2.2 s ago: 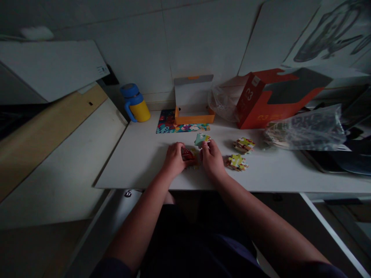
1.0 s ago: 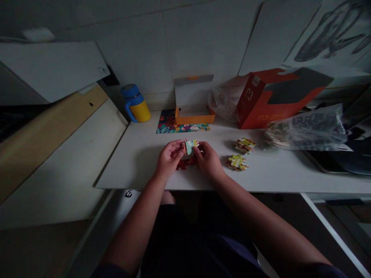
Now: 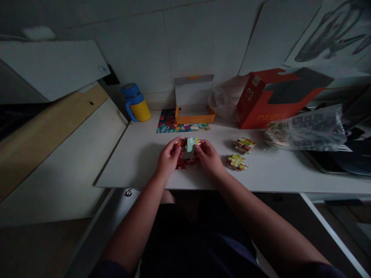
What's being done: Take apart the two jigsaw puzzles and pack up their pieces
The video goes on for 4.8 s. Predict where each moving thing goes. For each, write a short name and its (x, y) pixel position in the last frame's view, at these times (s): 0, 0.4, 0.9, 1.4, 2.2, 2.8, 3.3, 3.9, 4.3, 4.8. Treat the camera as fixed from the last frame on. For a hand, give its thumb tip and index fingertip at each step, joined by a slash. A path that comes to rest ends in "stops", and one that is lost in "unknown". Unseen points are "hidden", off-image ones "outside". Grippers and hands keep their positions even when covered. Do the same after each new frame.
stack of puzzle pieces with mint-green top: (192, 145) (186, 151) (186, 152) (196, 143) (186, 148) (181, 153) (201, 139) (192, 144) (189, 145) (233, 157)
red puzzle pieces: (187, 163) (187, 163) (187, 163) (187, 163) (187, 163) (187, 163) (191, 166) (183, 149) hidden hidden
left hand: (181, 148)/(179, 138) (178, 149)/(185, 145) (179, 151)/(186, 146) (180, 159)/(178, 153) (176, 165)/(175, 160) (176, 155)/(179, 149) (192, 171)/(188, 163) (185, 150)/(182, 149) (185, 151)/(184, 150) (191, 156)/(190, 156)
right hand: (195, 146)/(195, 145) (192, 151)/(185, 146) (192, 152)/(186, 143) (200, 147)/(197, 139) (191, 153)/(189, 143) (190, 154)/(183, 144) (204, 144)/(206, 135) (195, 146)/(196, 143) (192, 149)/(193, 145) (239, 155)/(235, 151)

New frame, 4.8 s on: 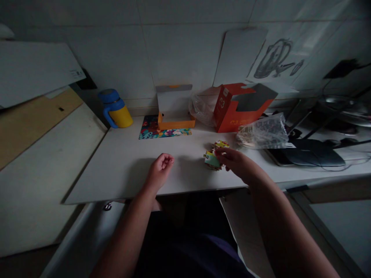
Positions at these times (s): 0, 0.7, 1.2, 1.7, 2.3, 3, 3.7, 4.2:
left hand: (174, 161)/(173, 160) (207, 161)/(202, 158) (215, 167)/(210, 164) (214, 171)/(209, 164) (216, 171)/(209, 161) (214, 176)/(208, 164) (215, 178)/(209, 166) (213, 176)/(211, 169)
right hand: (216, 157)/(213, 153) (219, 158)/(218, 161) (216, 162)/(216, 164) (212, 165)/(220, 170) (213, 161)/(214, 153) (212, 167)/(218, 158) stops

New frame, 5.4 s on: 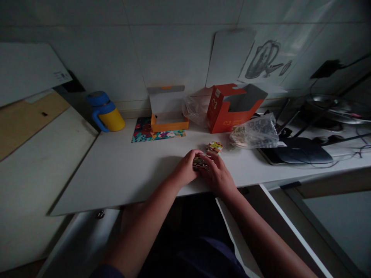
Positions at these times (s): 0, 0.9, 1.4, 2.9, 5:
stack of yellow and red puzzle pieces: (214, 147) (213, 148) hidden (204, 156) hidden
left hand: (200, 171)/(202, 155) (209, 175)/(207, 160) (209, 173)/(206, 160) (201, 171)/(201, 151) (162, 145)/(162, 144)
right hand: (204, 169)/(201, 156) (216, 146)/(217, 144) unknown

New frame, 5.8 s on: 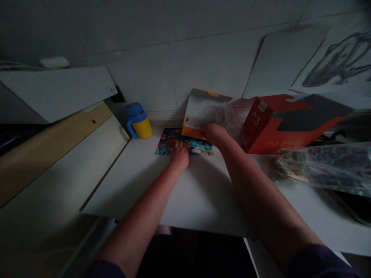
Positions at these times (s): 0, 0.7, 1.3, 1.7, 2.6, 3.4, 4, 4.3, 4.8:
small orange box with open lid: (202, 124) (197, 127) (199, 125) (192, 129) stops
colorful forest animal jigsaw puzzle: (184, 143) (187, 160) (188, 159) (191, 175) (189, 176) (202, 179) stops
bunch of dark blue puzzle pieces: hidden hidden hidden hidden (164, 154) (172, 156) (172, 154) (171, 154) (170, 152)
bunch of dark teal puzzle pieces: hidden hidden hidden hidden (214, 154) (229, 156) (228, 152) (230, 150) (228, 149)
left hand: (188, 149)/(187, 147) (204, 193)/(197, 187) (195, 149)/(188, 140) (196, 163)/(188, 151) (163, 153)/(161, 154) (176, 164)/(172, 154) (179, 160)/(175, 155) (177, 158)/(173, 157) (176, 155)/(172, 154)
right hand: (202, 135)/(201, 133) (200, 138)/(198, 139) (201, 134)/(198, 134) (194, 138)/(192, 138) (214, 151)/(214, 152) (225, 164)/(228, 154) (224, 157)/(225, 152) (226, 155)/(225, 152) (223, 151)/(224, 151)

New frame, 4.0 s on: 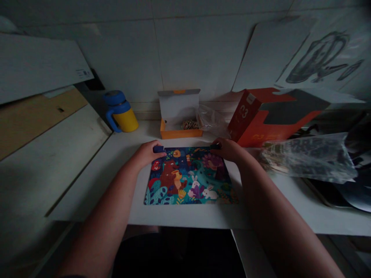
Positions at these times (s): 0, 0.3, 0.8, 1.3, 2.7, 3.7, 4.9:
bunch of dark blue puzzle pieces: (158, 149) (157, 149) (156, 146) (165, 149) (168, 148) (175, 151) (177, 153)
bunch of dark teal puzzle pieces: (216, 146) (218, 144) (216, 143) (209, 146) (209, 147) (200, 149) (201, 148)
left hand: (166, 155)/(162, 150) (164, 153)/(160, 152) (163, 149)/(158, 149) (171, 152)/(168, 149) (174, 152)/(171, 149) (180, 155)/(179, 150) (181, 156)/(185, 152)
right hand: (212, 152)/(213, 147) (214, 149)/(213, 147) (211, 145)/(212, 146) (208, 153)/(206, 146) (207, 152)/(207, 151) (199, 156)/(199, 149) (197, 154)/(198, 151)

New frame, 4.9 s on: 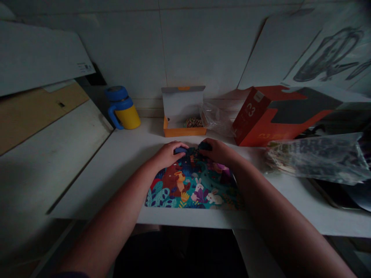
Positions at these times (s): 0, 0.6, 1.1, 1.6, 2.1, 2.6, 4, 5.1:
bunch of dark teal puzzle pieces: (205, 146) (206, 144) (198, 144) (191, 147) hidden hidden hidden (229, 149)
single blue puzzle piece: (191, 151) (191, 151) (191, 151) (191, 151) (191, 151) (191, 151) (206, 147) (195, 214)
left hand: (184, 154)/(189, 150) (184, 155)/(191, 152) (188, 149)/(189, 146) (189, 150)/(190, 149) (178, 150)/(178, 151) (183, 158)/(183, 156) (182, 166)/(180, 156) (158, 165)/(154, 156)
right hand: (201, 152)/(201, 149) (202, 150)/(203, 147) (193, 149)/(193, 137) (192, 152)/(186, 136) unknown

